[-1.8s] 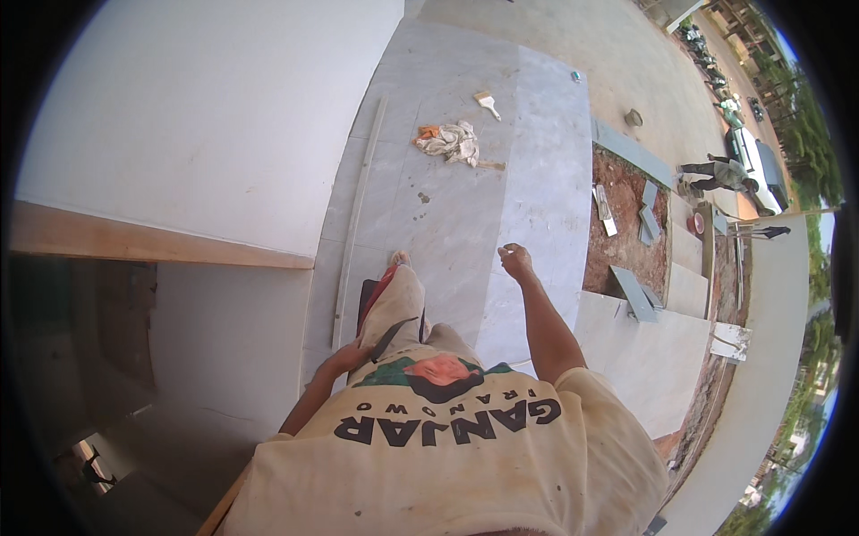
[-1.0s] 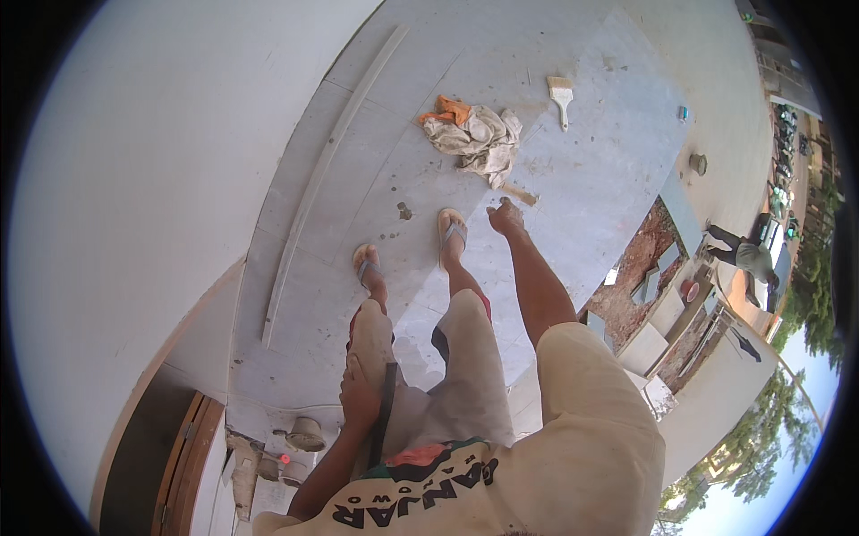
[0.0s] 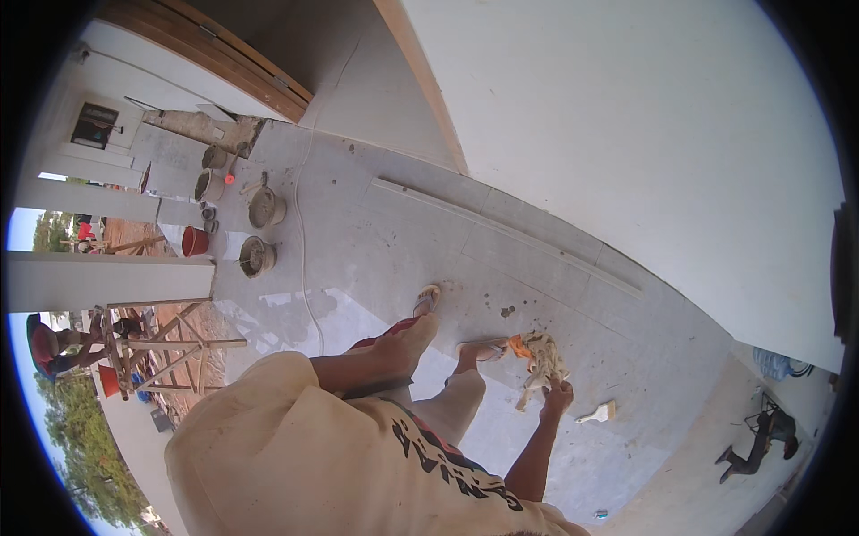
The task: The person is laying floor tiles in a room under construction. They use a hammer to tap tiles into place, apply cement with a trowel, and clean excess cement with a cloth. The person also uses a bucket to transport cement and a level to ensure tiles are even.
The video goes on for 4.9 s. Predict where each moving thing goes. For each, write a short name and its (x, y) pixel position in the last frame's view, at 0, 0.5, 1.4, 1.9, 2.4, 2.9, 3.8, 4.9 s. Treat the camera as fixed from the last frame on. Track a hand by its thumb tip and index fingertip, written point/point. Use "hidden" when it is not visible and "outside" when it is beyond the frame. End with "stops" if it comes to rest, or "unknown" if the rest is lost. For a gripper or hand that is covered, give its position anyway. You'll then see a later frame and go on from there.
dirty white and orange cloth: (541, 362) (378, 313) (205, 242) (169, 273) (161, 247) (148, 248) (153, 222) (209, 166)
left hand: (409, 362)/(404, 345) (358, 299)/(367, 305) (179, 258)/(188, 245) (152, 263)/(155, 261) (153, 259)/(150, 255) (141, 255)/(147, 249) (142, 221)/(147, 217) (175, 170)/(181, 170)
right hand: (553, 377)/(555, 379) (356, 297)/(359, 297) (207, 215)/(212, 210) (168, 257)/(170, 263) (153, 244)/(157, 243) (135, 242)/(140, 242) (140, 214)/(151, 211) (196, 156)/(204, 156)

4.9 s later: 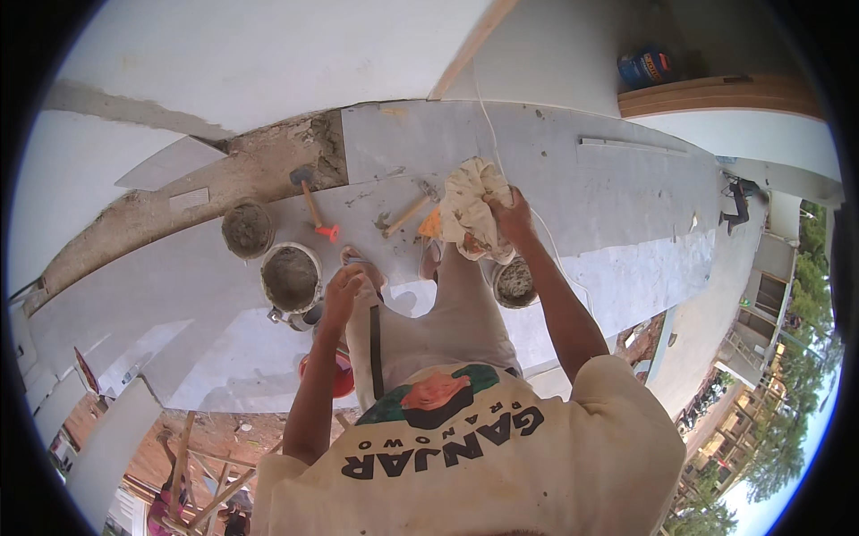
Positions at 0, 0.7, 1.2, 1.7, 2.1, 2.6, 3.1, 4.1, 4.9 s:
dirty white and orange cloth: (471, 208) (485, 158) (463, 166) (433, 168) stops
left hand: (360, 279)/(362, 269) (364, 231)/(349, 213) (376, 237)/(363, 215) (385, 233)/(369, 212) (385, 232)/(369, 211) (387, 229)/(373, 207) (384, 231)/(369, 211) (379, 235)/(366, 215) (383, 236)/(375, 214)
right hand: (488, 196)/(499, 188) (486, 158)/(498, 144) (450, 166)/(466, 153) (430, 164)/(445, 151) (437, 166)/(447, 156) (474, 179)/(484, 175) (479, 179)/(487, 175) (482, 173)/(485, 175) (495, 167)/(499, 169)

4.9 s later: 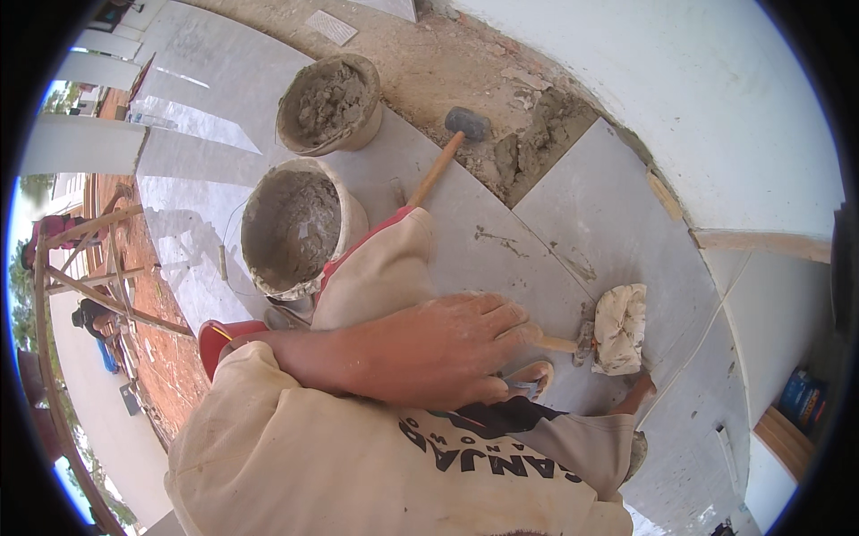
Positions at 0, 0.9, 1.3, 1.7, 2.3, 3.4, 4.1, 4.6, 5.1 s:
left hand: (498, 394)/(542, 338) (481, 428)/(509, 379) (415, 409)/(433, 368) (351, 384)/(369, 339) (340, 377)/(355, 334) (393, 420)/(414, 383) (393, 430)/(428, 380) (442, 398)/(492, 358) (460, 409)/(508, 364)
right hand: (648, 376)/(647, 381) (602, 182)/(600, 174) (316, 222)/(317, 223) (332, 246)/(333, 248) (327, 247)/(329, 248) (310, 193)/(303, 195) (615, 223)/(610, 222) (640, 376)/(637, 375) (640, 386)/(639, 382)

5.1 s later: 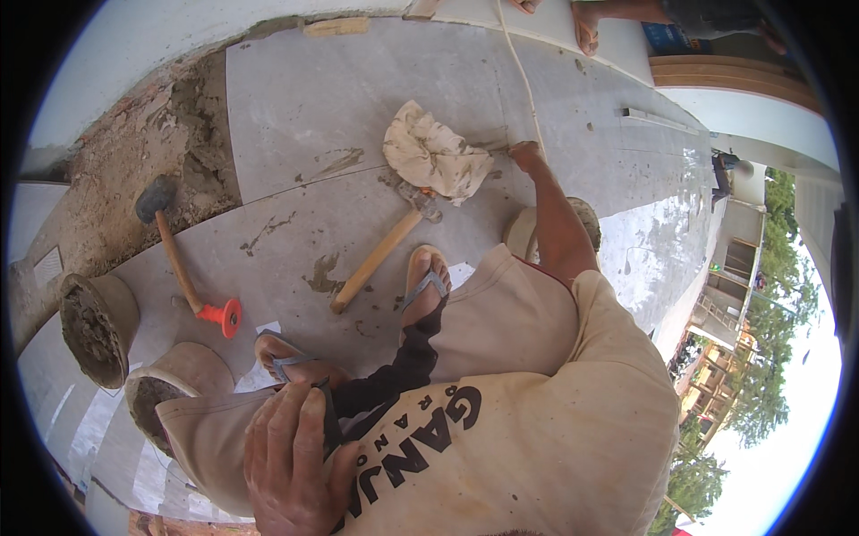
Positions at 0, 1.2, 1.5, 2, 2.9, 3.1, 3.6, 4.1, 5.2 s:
left hand: (351, 446)/(314, 397) (348, 442)/(314, 393) (352, 439)/(317, 386) (360, 441)/(324, 383) (357, 441)/(318, 387) (356, 440)/(320, 388) (357, 437)/(307, 378) (348, 443)/(317, 388) (352, 433)/(322, 375)
right hand: (518, 157)/(513, 155) (506, 156)/(512, 153) (507, 152)/(509, 155) (502, 152)/(507, 158) (506, 150)/(508, 153) (505, 152)/(510, 156) (501, 151)/(509, 160) (507, 155)/(513, 164) (499, 153)/(513, 159)

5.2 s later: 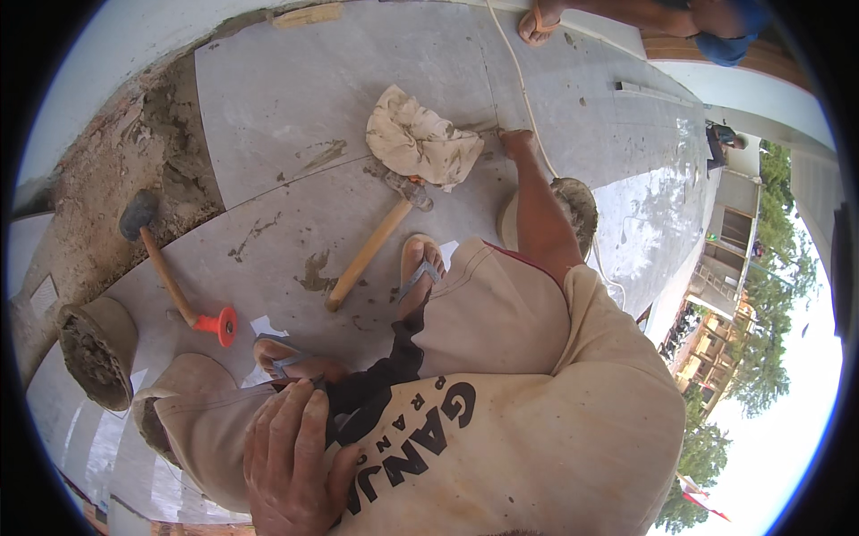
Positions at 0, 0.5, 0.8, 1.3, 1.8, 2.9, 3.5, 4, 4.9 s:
right hand: (496, 132)/(511, 138) (498, 134)/(503, 139) (505, 132)/(509, 138) (507, 133)/(511, 139) (515, 135)/(522, 141) (499, 153)/(505, 137) (500, 148)/(504, 134) stops

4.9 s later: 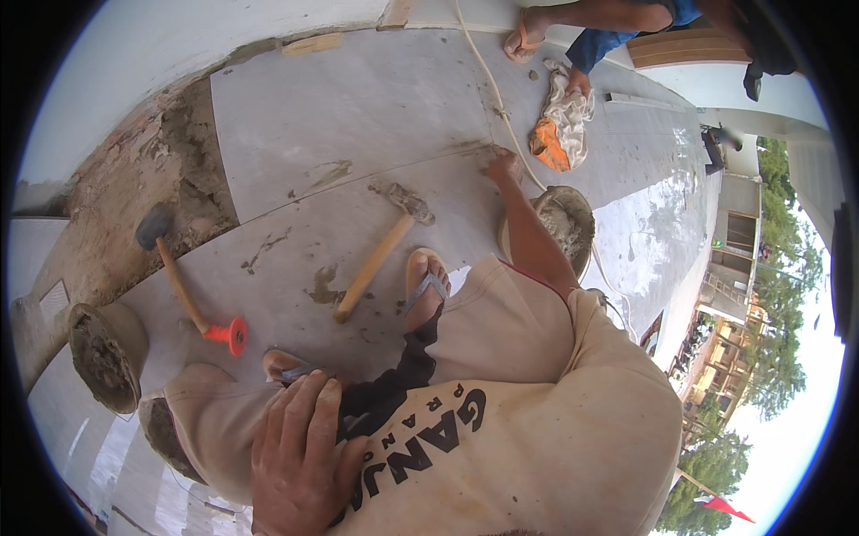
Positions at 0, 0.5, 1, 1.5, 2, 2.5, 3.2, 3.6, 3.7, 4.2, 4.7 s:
left hand: (363, 446)/(327, 389) (357, 451)/(318, 397) (354, 450)/(314, 395) (349, 440)/(324, 389) (345, 435)/(323, 379) (341, 432)/(322, 374) (339, 425)/(317, 365) (345, 427)/(316, 370) (350, 429)/(310, 371) (344, 427)/(323, 367) (344, 426)/(325, 366)
right hand: (493, 161)/(501, 157) (482, 158)/(486, 152) (508, 145)/(514, 143) (468, 149)/(501, 144) (459, 143)/(496, 136) (446, 138)/(478, 125) (481, 159)/(496, 154) (484, 158)/(496, 153) (483, 158)/(495, 152) (486, 161)/(495, 153) (487, 164)/(494, 155)

